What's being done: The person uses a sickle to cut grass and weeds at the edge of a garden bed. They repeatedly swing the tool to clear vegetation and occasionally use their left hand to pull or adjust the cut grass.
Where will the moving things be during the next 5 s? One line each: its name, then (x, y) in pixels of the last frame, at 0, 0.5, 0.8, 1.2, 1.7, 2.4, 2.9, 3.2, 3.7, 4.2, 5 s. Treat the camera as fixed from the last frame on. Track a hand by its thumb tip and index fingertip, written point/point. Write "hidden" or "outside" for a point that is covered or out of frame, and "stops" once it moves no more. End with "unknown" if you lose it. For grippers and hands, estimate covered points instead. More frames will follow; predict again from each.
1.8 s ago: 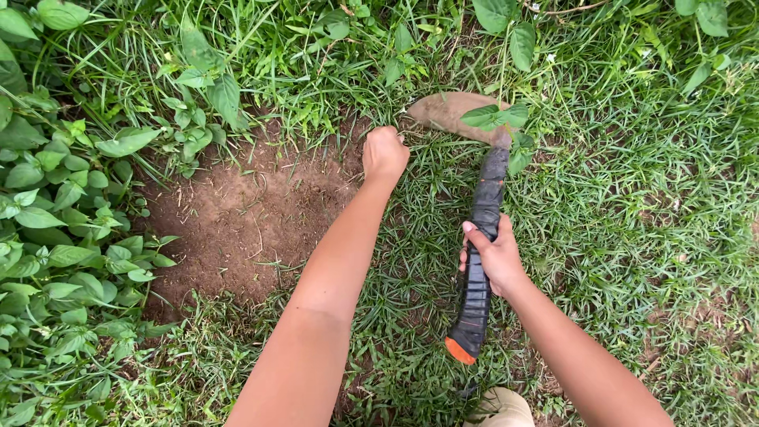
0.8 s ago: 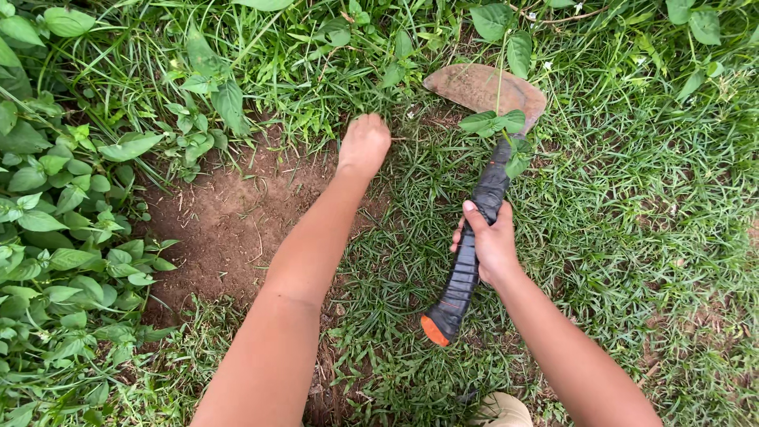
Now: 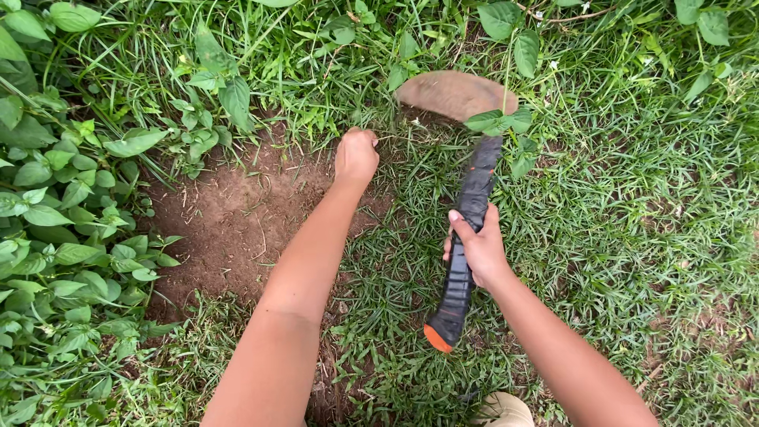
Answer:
sickle with black and orange handle: (476, 192) (501, 197) (484, 221) (470, 240) (494, 211) (471, 179) (448, 191) (466, 181) (443, 189) (458, 180) (446, 211)
left hand: (367, 148)/(374, 140) (367, 146)/(371, 133) (405, 158)/(399, 134) (400, 184)/(395, 185) (405, 134)/(412, 109) (362, 129)/(360, 126) (348, 145)/(349, 144) (350, 139)/(353, 125) (354, 115)/(356, 115) stops
right hand: (451, 215)/(468, 210) (474, 219)/(490, 216) (462, 240)/(478, 236) (448, 265)/(464, 253) (467, 227)/(480, 229) (440, 206)/(461, 196) (424, 209)/(442, 202) (442, 199)/(458, 197) (422, 205)/(438, 200) (436, 200)/(452, 191) (428, 233)/(442, 220)

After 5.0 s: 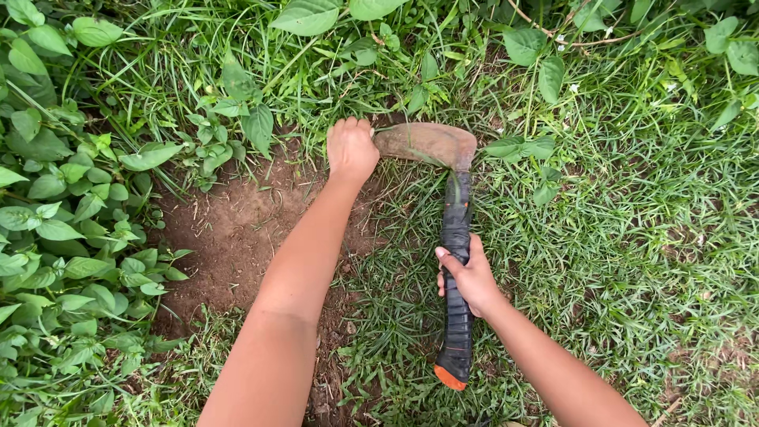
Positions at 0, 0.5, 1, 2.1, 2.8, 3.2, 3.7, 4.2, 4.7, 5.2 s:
sickle with black and orange handle: (455, 230) (494, 197) (469, 218) (525, 194) (492, 221) (486, 242) (468, 245) (459, 212) (456, 256) (448, 305)
left hand: (368, 138)/(367, 133) (402, 140)/(397, 136) (392, 140)/(395, 132) (447, 129)/(451, 108) (428, 133)/(431, 135) (418, 182)/(422, 178) (420, 241)/(416, 197) (412, 225)/(414, 179) (393, 251)/(395, 233) (375, 210)/(385, 179)
right hand: (437, 252)/(452, 239) (465, 214)/(482, 212) (447, 237)/(463, 228) (498, 208)/(512, 209) (470, 235)/(485, 230) (465, 259)/(482, 253) (443, 258)/(461, 258) (435, 208)/(442, 216) (444, 243)/(444, 245) (407, 324)/(449, 298)

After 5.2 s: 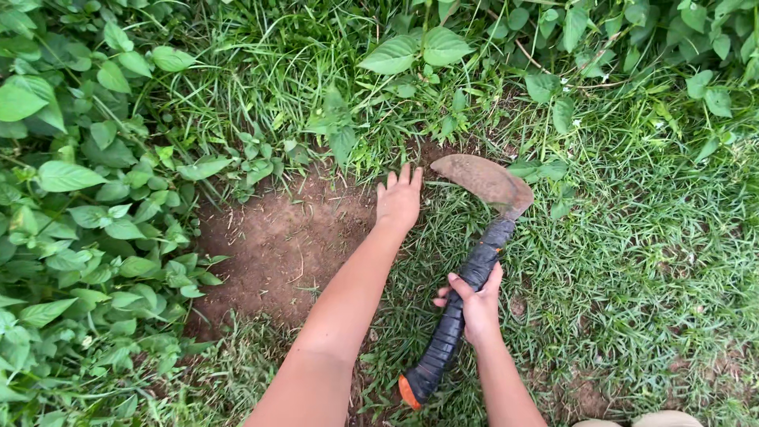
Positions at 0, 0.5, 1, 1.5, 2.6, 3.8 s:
sickle with black and orange handle: (480, 261) (460, 241) (475, 231) (498, 227) (519, 218) (518, 238)
left hand: (408, 193)/(416, 166) (396, 175)/(396, 175) (403, 172)/(405, 169) (422, 166)/(406, 164) (450, 143)/(430, 148) (448, 184)/(442, 184)
right hand: (448, 278)/(480, 257) (440, 257)/(462, 229) (451, 250)/(473, 229) (471, 242)/(493, 224) (492, 233)/(518, 216) (495, 254)/(515, 235)

